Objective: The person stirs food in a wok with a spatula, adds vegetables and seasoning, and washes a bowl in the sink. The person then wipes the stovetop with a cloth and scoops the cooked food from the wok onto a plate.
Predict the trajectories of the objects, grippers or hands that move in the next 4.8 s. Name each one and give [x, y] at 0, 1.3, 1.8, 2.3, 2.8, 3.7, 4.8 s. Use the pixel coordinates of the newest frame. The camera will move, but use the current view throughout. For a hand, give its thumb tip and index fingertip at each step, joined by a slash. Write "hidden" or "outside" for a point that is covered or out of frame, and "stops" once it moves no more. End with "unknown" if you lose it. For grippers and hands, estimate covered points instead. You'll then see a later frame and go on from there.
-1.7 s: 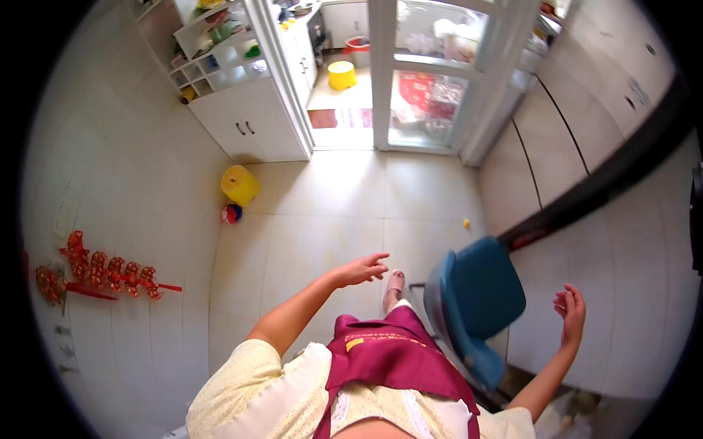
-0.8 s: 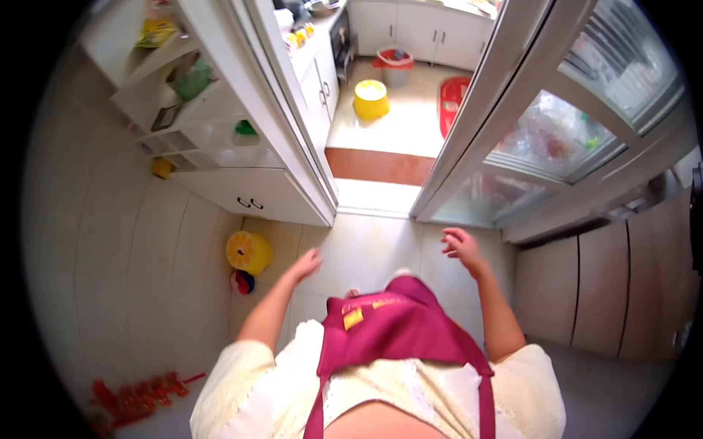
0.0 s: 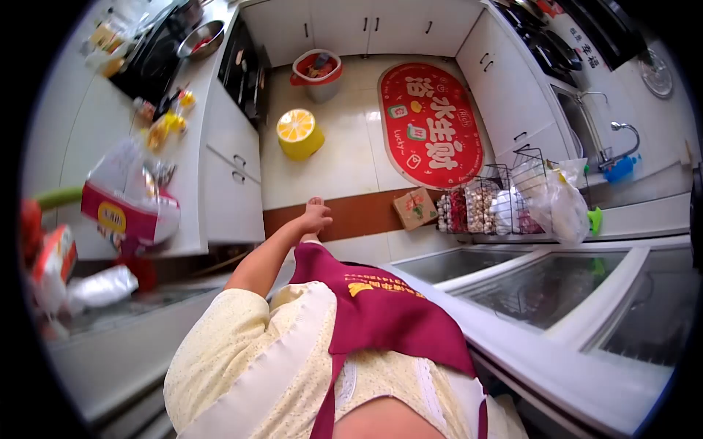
left hand: [332, 220]/[332, 209] [378, 123]/[381, 125] [379, 131]/[385, 131] [402, 109]/[403, 112] [376, 86]/[373, 90] [509, 21]/[509, 26] [549, 32]/[549, 37]
right hand: [420, 294]/[424, 288] [409, 215]/[410, 218] [390, 245]/[390, 246] [279, 291]/[278, 296] [365, 253]/[365, 256] [570, 54]/[578, 61] [594, 50]/[597, 52]

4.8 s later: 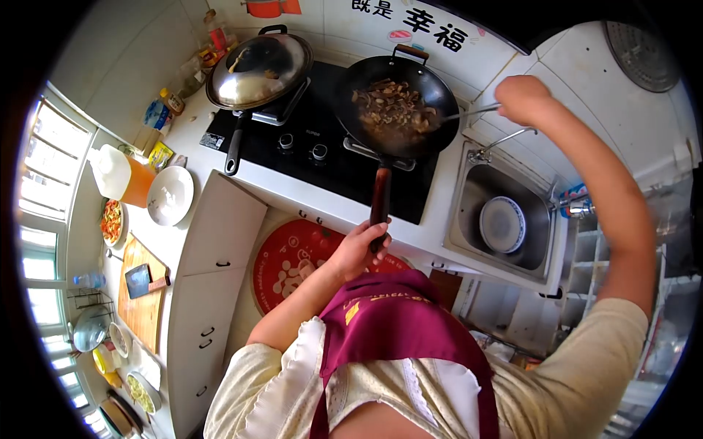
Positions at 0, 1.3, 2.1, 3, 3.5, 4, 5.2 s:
long metal spatula: [461, 114] [469, 126] [440, 98] [442, 106] [443, 114] [483, 131] [444, 99]
right hand: [504, 108]/[512, 105] [526, 112]/[533, 102] [489, 100]/[489, 109] [488, 94]/[484, 88] [480, 133]/[477, 123] [526, 133]/[526, 130] [485, 100]/[492, 99]

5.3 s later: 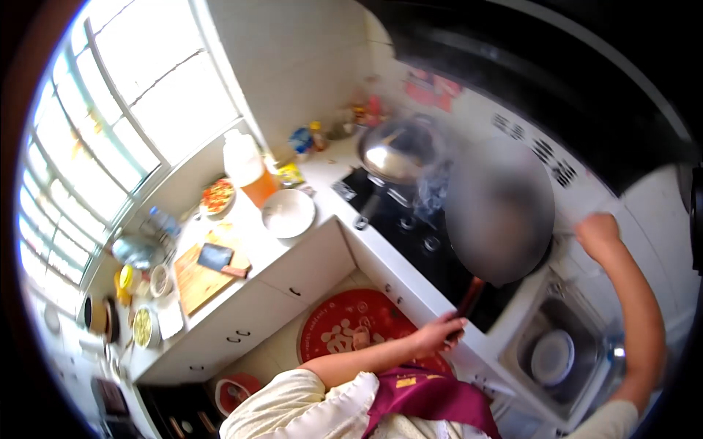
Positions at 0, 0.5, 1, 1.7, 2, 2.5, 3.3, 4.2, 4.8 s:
black wok with wooden handle: [502, 225] [503, 231] [508, 233] [511, 234] [510, 235] [515, 231] [520, 233] [511, 229] [511, 229]
long metal spatula: [541, 235] [519, 238] [532, 235] [534, 223] [567, 233] [556, 264] [532, 231] [526, 229] [546, 240]
left hand: [465, 320]/[464, 320] [466, 327]/[463, 326] [466, 325]/[462, 327] [465, 326]/[464, 323] [465, 325]/[463, 324] [464, 324]/[464, 324] [464, 326]/[463, 325] [436, 248]/[435, 240] [451, 301]/[460, 311]
right hand: [582, 238]/[587, 238] [558, 248]/[561, 245] [562, 252]/[567, 250] [568, 234]/[569, 239] [602, 253]/[603, 260] [605, 259]/[600, 247] [572, 242]/[569, 233] [560, 236]/[558, 237] [586, 250]/[584, 242]

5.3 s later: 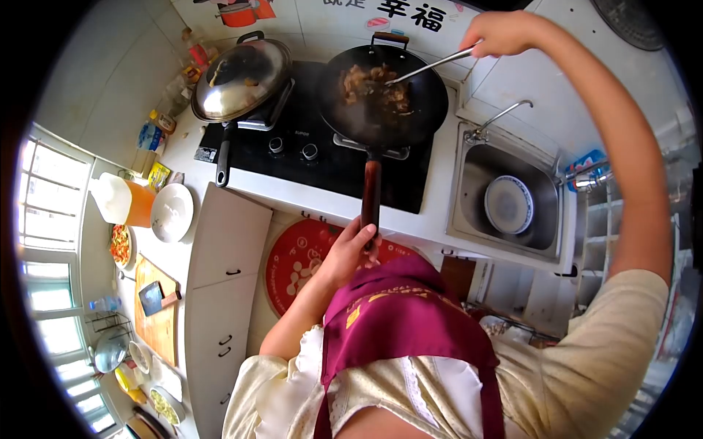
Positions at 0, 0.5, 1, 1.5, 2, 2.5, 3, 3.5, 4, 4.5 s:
long metal spatula: [424, 69] [421, 77] [398, 90] [415, 99] [424, 73] [432, 78] [428, 93] [463, 108] [497, 102] [565, 140]
left hand: [372, 226]/[378, 226] [374, 225]/[380, 228] [374, 226]/[379, 229] [371, 226]/[375, 230] [370, 226]/[374, 231] [368, 228]/[375, 219] [357, 254]/[363, 245] [347, 263]/[350, 256] [334, 261]/[338, 254] [342, 260]/[347, 254]
right hand: [480, 59]/[473, 54] [476, 80]/[476, 80] [446, 89]/[453, 94] [467, 107]/[472, 103] [483, 61]/[480, 60] [484, 64]/[478, 59] [481, 74]/[474, 72] [512, 101]/[502, 92] [583, 136]/[586, 129] [661, 176]/[669, 179]

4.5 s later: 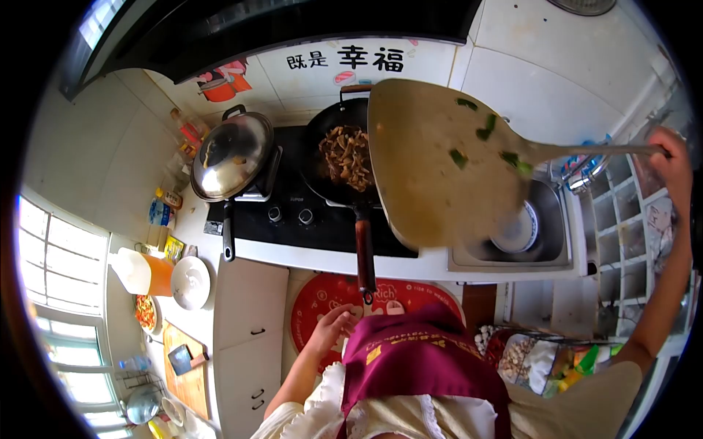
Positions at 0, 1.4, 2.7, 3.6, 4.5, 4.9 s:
long metal spatula: [538, 153] [439, 132] [383, 176] [388, 139] [387, 160] [412, 182]
left hand: [346, 314]/[352, 308] [334, 289]/[363, 285] [360, 285]/[371, 285] [362, 286]/[373, 289] [353, 292]/[363, 283] [277, 338]/[272, 325]
right hand: [647, 154]/[658, 151] [544, 135]/[546, 130] [422, 135]/[432, 128] [455, 133]/[442, 124] [440, 163]/[434, 157] [433, 180]/[416, 162]

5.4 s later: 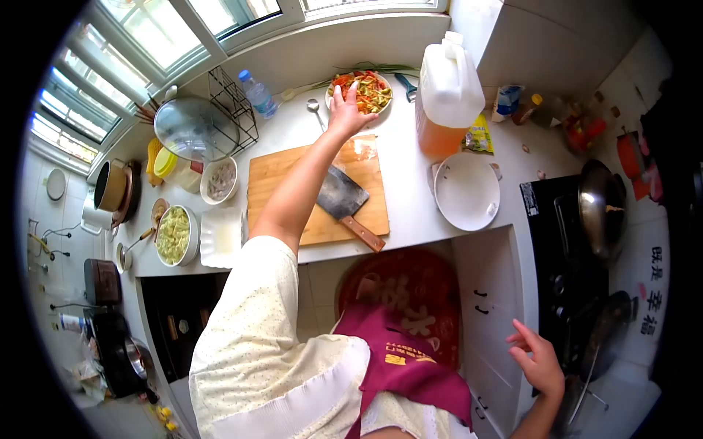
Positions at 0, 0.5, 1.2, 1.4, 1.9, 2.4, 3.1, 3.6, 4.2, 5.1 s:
black wok with wooden handle: [606, 335] [606, 335] [606, 335] [606, 335] [606, 335] [606, 335] [606, 335] [606, 335] [613, 357] [612, 357]
long metal spatula: [587, 379] [587, 379] [587, 379] [587, 379] [587, 379] [587, 379] [617, 376] [606, 401] [614, 383] [630, 365]
handful of sliced red and green peppers: [354, 91] [357, 89] [359, 70] [360, 51] [633, 174] [605, 345] stops
round stove knob: [561, 311] [561, 311] [561, 311] [561, 311] [561, 311] [561, 311] [571, 309] [576, 320] [590, 351] [590, 351]
left hand: [377, 116]/[354, 81] [369, 109]/[372, 85] [360, 75]/[364, 58] [362, 62]/[366, 46] [640, 213]/[650, 194] [631, 354]/[639, 335] [563, 316]/[567, 311] [562, 323]/[571, 323] [557, 409]/[548, 406] [555, 413]/[548, 411]
right hand: [514, 352]/[516, 320] [493, 323]/[499, 301] [486, 329]/[494, 306] [496, 345]/[505, 321] [598, 409]/[607, 402] [578, 427]/[587, 420] [611, 407]/[612, 407] [619, 418]/[621, 417] [617, 404]/[619, 401] [626, 393]/[628, 387]

